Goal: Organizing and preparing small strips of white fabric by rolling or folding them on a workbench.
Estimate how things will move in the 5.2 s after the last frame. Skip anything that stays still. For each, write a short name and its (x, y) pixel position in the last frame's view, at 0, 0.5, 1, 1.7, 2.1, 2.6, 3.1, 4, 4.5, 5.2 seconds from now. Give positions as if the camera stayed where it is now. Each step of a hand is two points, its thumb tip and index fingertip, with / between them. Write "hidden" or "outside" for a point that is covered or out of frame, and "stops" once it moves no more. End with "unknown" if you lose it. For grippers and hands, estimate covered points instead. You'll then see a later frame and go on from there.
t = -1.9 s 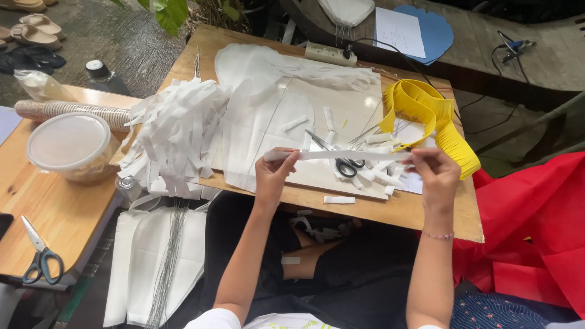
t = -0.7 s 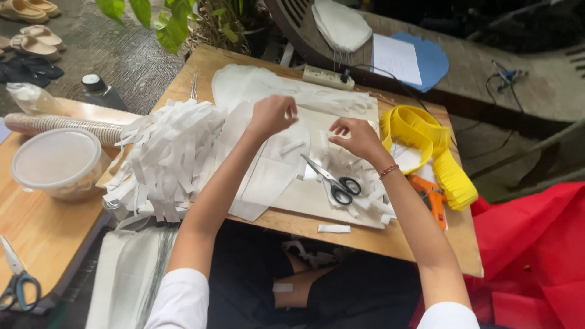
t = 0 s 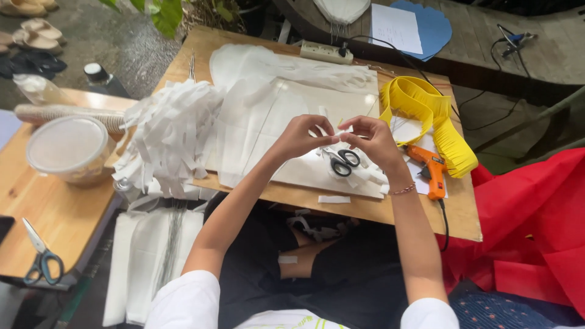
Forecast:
white fabric strip: (336, 137) (327, 127) (342, 144) (332, 77) (323, 62) hidden hidden hidden hidden hidden
white fabric strip: (324, 113) (324, 113) (324, 113) (324, 113) (324, 113) (322, 118) (346, 113) (369, 138) (351, 109) (322, 68)
left hand: (336, 142)/(334, 136) (328, 134)/(323, 123) (341, 150)/(336, 147) (276, 65)/(269, 61) (272, 58)/(265, 50) (301, 101)/(300, 88) (346, 127)/(342, 122) (345, 138)/(345, 129) (309, 110)/(315, 104) (292, 72)/(291, 60)
right hand: (339, 137)/(340, 126) (354, 148)/(355, 135) (343, 145)/(347, 142) (398, 80)/(404, 71) (370, 71)/(381, 62) (322, 119)/(324, 115) (341, 119)/(348, 101) (389, 145)/(396, 133) (391, 113)/(390, 104) (349, 87)/(349, 78)

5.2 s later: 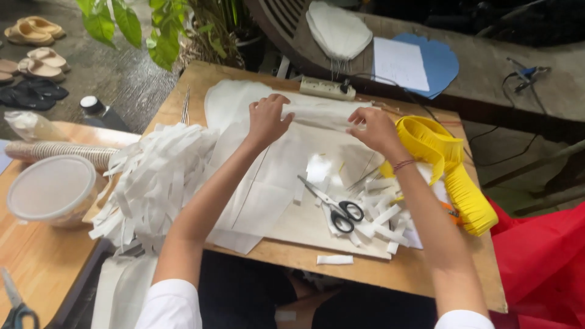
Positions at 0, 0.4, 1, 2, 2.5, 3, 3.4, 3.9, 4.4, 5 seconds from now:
white fabric strip: hidden (326, 186) (348, 187) (344, 186) (324, 131) (320, 103) hidden hidden hidden hidden
white fabric strip: (299, 190) (299, 190) (299, 190) (299, 190) (299, 190) (299, 190) (299, 190) (308, 180) (315, 189) (328, 188)
left hand: (290, 116)/(288, 103) (301, 182)/(304, 168) (346, 193)/(338, 187) (301, 186)/(297, 177) (275, 121)/(273, 113) (263, 104)/(267, 97) (276, 124)/(279, 111) (302, 192)/(298, 184) (299, 198)/(300, 189) (323, 196)/(319, 192)
right hand: (351, 132)/(350, 122) (330, 190)/(331, 186) (356, 188)/(356, 185) (387, 188)/(392, 172) (374, 152)/(374, 148) (367, 115)/(370, 111) (341, 170)/(339, 157) (318, 194)/(316, 180) (320, 191)/(311, 175) (337, 188)/(338, 192)

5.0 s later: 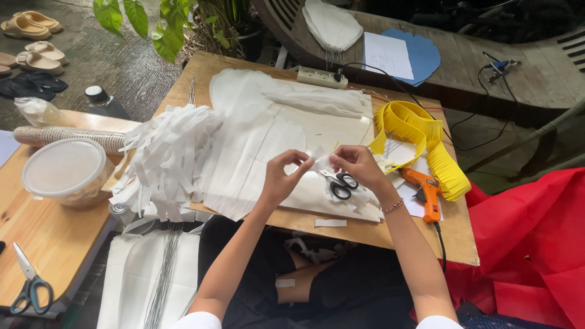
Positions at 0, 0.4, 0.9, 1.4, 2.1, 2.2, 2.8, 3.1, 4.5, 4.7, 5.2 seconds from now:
white fabric strip: (321, 162) (322, 155) (323, 138) (321, 97) hidden hidden hidden hidden hidden hidden hidden
white fabric strip: hidden hidden hidden hidden hidden (367, 160) (361, 162) (354, 169) (311, 87) (315, 101) hidden
left hand: (316, 161)/(313, 159) (307, 159)/(307, 157) (263, 143)/(258, 142) (261, 84)/(259, 89) (284, 157)/(287, 147) (293, 168)/(296, 156) (364, 166)/(361, 152) (351, 176)/(348, 164) (250, 80)/(253, 59) (264, 115)/(258, 98) (314, 204)/(314, 186)
right hand: (329, 159)/(329, 162) (344, 145)/(340, 149) (380, 131)/(377, 135) (377, 103)/(380, 99) (370, 163)/(366, 157) (370, 162)/(367, 157) (361, 168)/(360, 162) (366, 173)/(366, 165) (362, 102)/(366, 90) (364, 118)/(366, 104) (359, 166)/(366, 160)

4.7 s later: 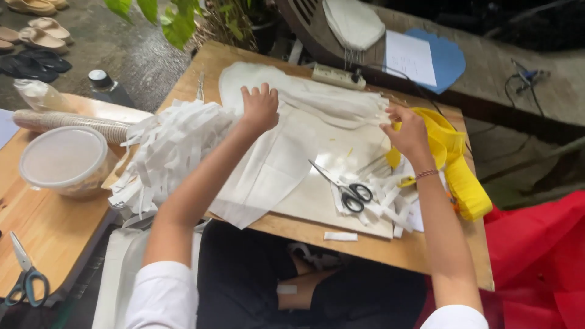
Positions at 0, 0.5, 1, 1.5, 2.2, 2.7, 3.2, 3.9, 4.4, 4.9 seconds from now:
white fabric strip: hidden (381, 179) (377, 182) (385, 185) (382, 194) (376, 160) (372, 77) (338, 89) hidden hidden
left hand: (276, 116)/(270, 97) (325, 219)/(326, 200) (375, 195)/(373, 174) (365, 194)/(363, 180) (362, 212)/(349, 220) (307, 173)/(307, 169) (364, 81)/(377, 87) (296, 86)/(287, 72) unknown
right hand: (383, 128)/(386, 113) (375, 180)/(383, 174) (377, 174)/(378, 172) (392, 185)/(385, 184) (402, 179)/(402, 181) (444, 147)/(448, 148) (376, 73)/(383, 68) (377, 101)/(385, 89) (395, 158)/(394, 146) (389, 190)/(386, 186)

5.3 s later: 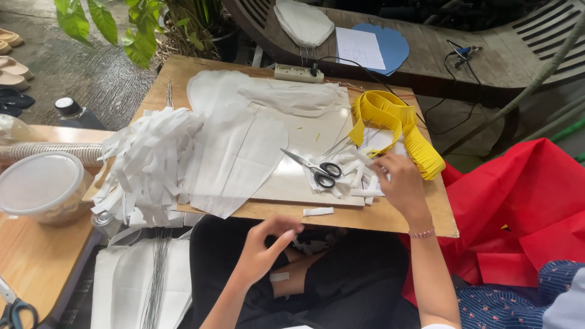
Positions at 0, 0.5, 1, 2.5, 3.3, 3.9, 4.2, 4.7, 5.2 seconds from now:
white fabric strip: (367, 163) (344, 195) (342, 191) (310, 136) (297, 94) hidden hidden hidden hidden
white fabric strip: hidden hidden hidden hidden hidden (367, 157) (376, 146) (344, 174) (328, 181)
left hand: (293, 231)/(301, 227) (347, 211)/(341, 192) (307, 198)/(308, 191) (252, 125)/(250, 123) (256, 103)/(250, 86) (310, 176)/(313, 164) (333, 184)/(334, 170) (343, 177)/(338, 171) (313, 181)/(313, 191)
right hand: (371, 170)/(371, 167) (337, 212)/(351, 212) (366, 192)/(364, 192) (367, 149)/(366, 142) (338, 123)/(336, 108) (365, 158)/(366, 155) (372, 154)/(374, 141) (347, 177)/(348, 172) (343, 173)/(343, 176)

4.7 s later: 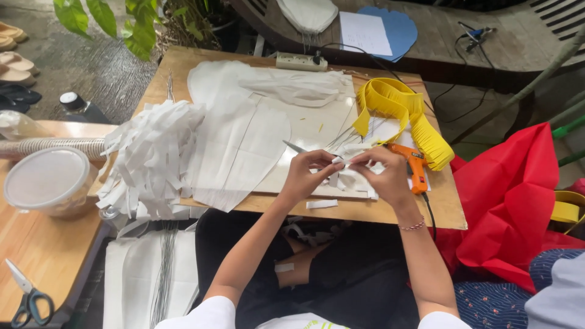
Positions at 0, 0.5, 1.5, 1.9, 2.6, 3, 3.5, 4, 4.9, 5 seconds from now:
white fabric strip: (346, 164) (329, 172) (332, 139) (304, 90) (291, 79) hidden hidden hidden hidden hidden
left hand: (344, 167)/(340, 162) (314, 172)/(313, 183) (300, 155)/(301, 158) (263, 89)/(263, 87) (236, 79)/(233, 72) (236, 90)/(235, 84) (243, 92)/(243, 86) (285, 131)/(286, 129) (347, 174)/(346, 152) (349, 176)/(350, 156)
right hand: (349, 167)/(350, 162) (345, 163)/(344, 166) (353, 122)/(357, 121) (349, 95)/(350, 93) (319, 128)/(318, 126) (301, 120)/(301, 113) (337, 107)/(341, 106) (382, 134)/(382, 129) (358, 164)/(361, 156) (349, 160)/(353, 152)

